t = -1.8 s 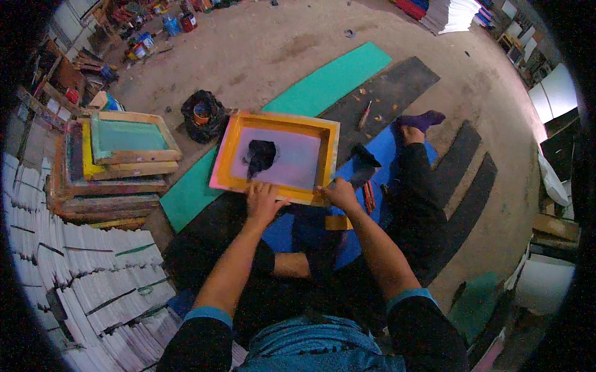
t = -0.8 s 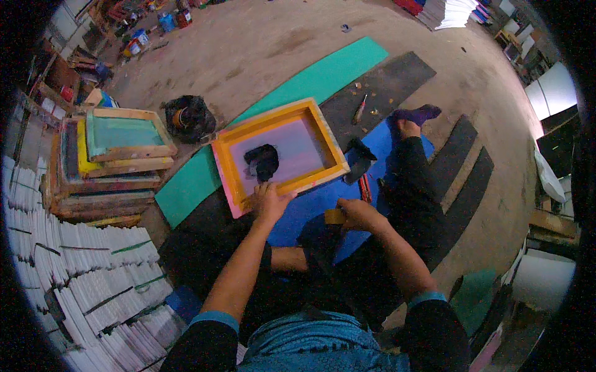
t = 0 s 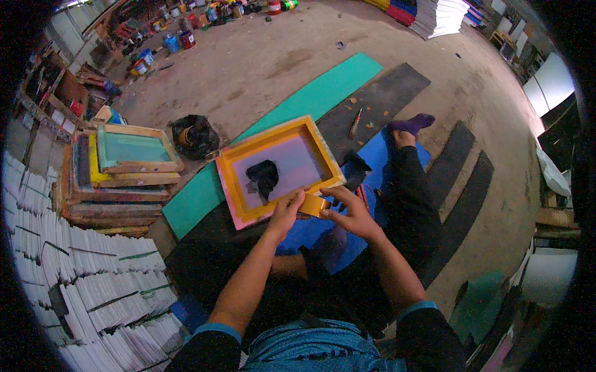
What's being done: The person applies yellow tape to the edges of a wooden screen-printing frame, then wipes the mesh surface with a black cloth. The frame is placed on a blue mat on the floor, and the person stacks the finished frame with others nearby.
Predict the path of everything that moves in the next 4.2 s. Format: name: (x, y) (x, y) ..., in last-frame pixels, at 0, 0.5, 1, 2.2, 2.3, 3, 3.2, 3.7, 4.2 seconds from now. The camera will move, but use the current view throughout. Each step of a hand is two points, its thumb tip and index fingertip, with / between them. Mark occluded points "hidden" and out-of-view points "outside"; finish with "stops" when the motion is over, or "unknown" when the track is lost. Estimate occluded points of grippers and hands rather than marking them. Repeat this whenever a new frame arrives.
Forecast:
roll of yellow tape: (314, 206) (312, 207) (313, 211) (315, 210) (315, 211) (334, 216) (335, 221) stops
short strip of yellow tape: hidden hidden hidden hidden hidden (317, 214) (319, 219) (319, 224) (319, 226)
left hand: (301, 192)/(307, 189) (301, 192)/(307, 192) (308, 195)/(315, 199) (307, 203)/(302, 201) (306, 202)/(301, 201) (314, 212)/(311, 215) (316, 217)/(312, 220) (314, 222)/(310, 224) (311, 223)/(308, 226)
right hand: (327, 213)/(326, 192) (323, 206)/(321, 199) (324, 202)/(327, 198) (310, 218)/(318, 195) (311, 225)/(321, 198) (335, 230)/(335, 206) (335, 234)/(336, 210) (335, 234)/(335, 217) (361, 195)/(369, 192)

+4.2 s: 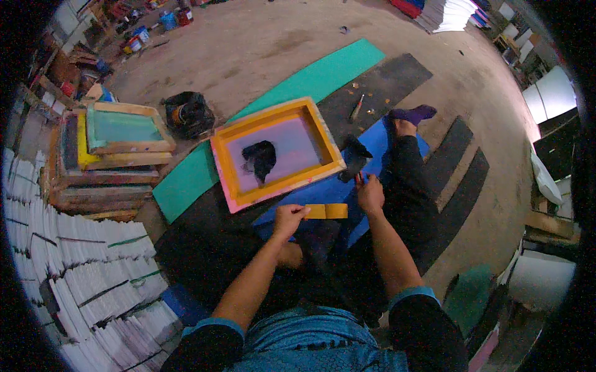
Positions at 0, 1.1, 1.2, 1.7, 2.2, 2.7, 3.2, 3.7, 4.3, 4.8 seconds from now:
red utility knife: (359, 180) (320, 215) (320, 215) (320, 216) (379, 174) (368, 183) stops
short strip of yellow tape: (316, 211) (313, 210) (312, 210) (313, 210) (290, 196) (275, 203) (262, 212) (245, 201) stops
left hand: (308, 208)/(305, 211) (308, 207)/(305, 205) (308, 207)/(304, 205) (308, 206)/(304, 205) (290, 195)/(287, 194) (274, 208)/(274, 202) (262, 216)/(261, 210) (244, 204)/(240, 199) (239, 204)/(235, 203) (240, 208)/(237, 208)
right hand: (359, 182)/(368, 179) (330, 230)/(327, 214) (329, 230)/(326, 214) (327, 228)/(322, 215) (375, 182)/(380, 182) (284, 205)/(283, 193) (268, 213)/(269, 207) (253, 192)/(252, 190) (247, 193)/(248, 189) (246, 194)/(248, 191)

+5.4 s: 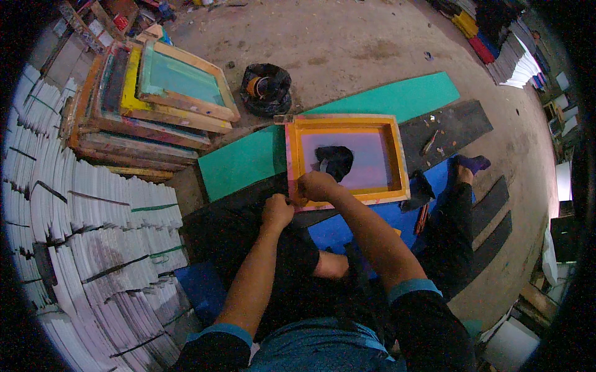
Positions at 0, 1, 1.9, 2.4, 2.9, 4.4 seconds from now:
red utility knife: (422, 219) (422, 219) (422, 219) (423, 209) (434, 208) hidden
short strip of yellow tape: (297, 199) (300, 198) hidden hidden hidden (316, 201)
left hand: (289, 205)/(284, 202) (290, 203)/(280, 200) (293, 193)/(286, 191) (291, 193)/(285, 191) (309, 198)/(303, 195) (307, 190)/(305, 193)
right hand: (306, 192)/(305, 190) (306, 187)/(313, 183) (324, 200)/(327, 194) (415, 210)/(422, 209) (420, 213)/(429, 210) (325, 207)/(324, 192)

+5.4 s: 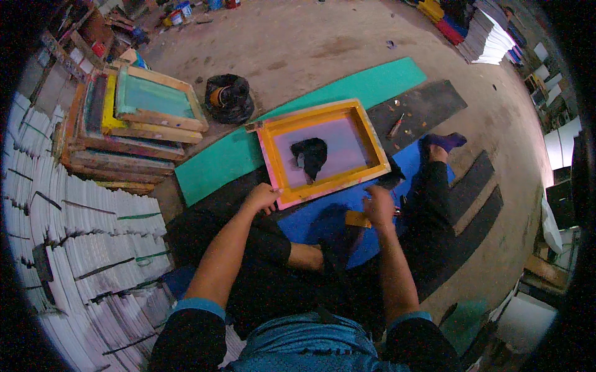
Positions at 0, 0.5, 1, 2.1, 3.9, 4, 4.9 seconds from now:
wooden screen-printing frame with pink mesh and yellow tape: (321, 151) (324, 151) (329, 149) (323, 149) (332, 155) stops
black cloth: (310, 155) (308, 148) (313, 155) (313, 155) (301, 170) (301, 171) (300, 161)
left hand: (281, 191)/(277, 198) (284, 191)/(279, 195) (284, 192)/(280, 196) (285, 192)/(278, 198) (281, 173)/(279, 176) (282, 174)/(280, 178) (278, 172)/(274, 178)
right hand: (364, 199)/(364, 189) (311, 170)/(310, 157) (293, 197)/(300, 187) (283, 204)/(293, 190) (294, 199)/(300, 195) (295, 202)/(301, 198) (286, 186)/(290, 189)

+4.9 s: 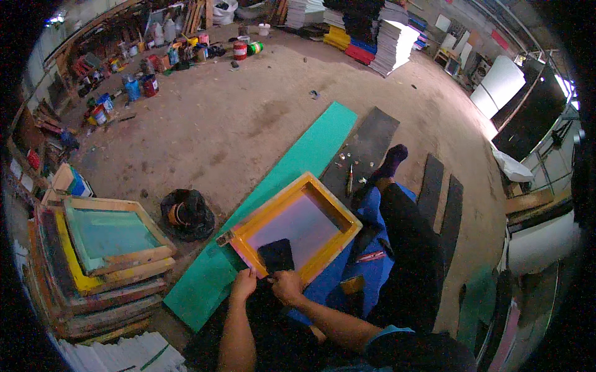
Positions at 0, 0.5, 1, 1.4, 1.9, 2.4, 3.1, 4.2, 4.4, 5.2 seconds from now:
black cloth: (277, 257) (267, 247) (259, 238) (261, 235) (259, 236) (274, 246) (274, 263) (280, 267) (296, 249) (338, 229)
left hand: (255, 269)/(252, 273) (244, 263)/(243, 264) (234, 256)/(235, 263) (234, 253)/(241, 267) (230, 254)/(237, 266) (243, 255)/(242, 261) (241, 256)/(238, 257) stops
right hand: (270, 279)/(274, 279) (258, 268)/(261, 266) (244, 255)/(249, 255) (236, 242)/(240, 240) (238, 249)/(241, 248) (254, 261)/(259, 261) (283, 292)/(281, 285) (297, 283)/(293, 279) (315, 265)/(310, 263) (341, 235)/(336, 234)

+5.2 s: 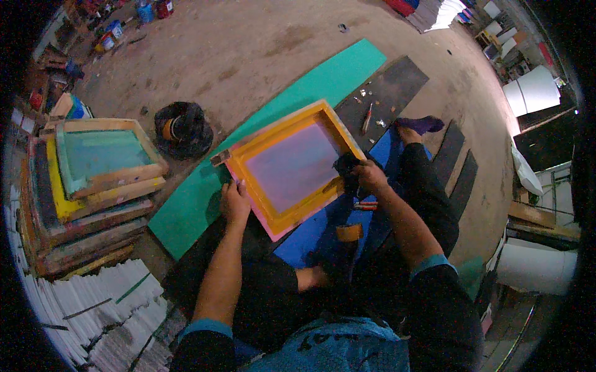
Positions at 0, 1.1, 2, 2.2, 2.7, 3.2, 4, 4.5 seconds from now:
black cloth: (347, 167) (347, 151) (307, 116) (309, 112) (292, 117) (331, 125) (246, 162) (249, 147)
right hand: (349, 175)/(345, 174) (358, 160)/(359, 155) (320, 121)/(320, 117) (320, 119)/(320, 115) (302, 126)/(303, 122) (338, 135)/(339, 130) (252, 167)/(246, 160) (255, 155)/(250, 147)

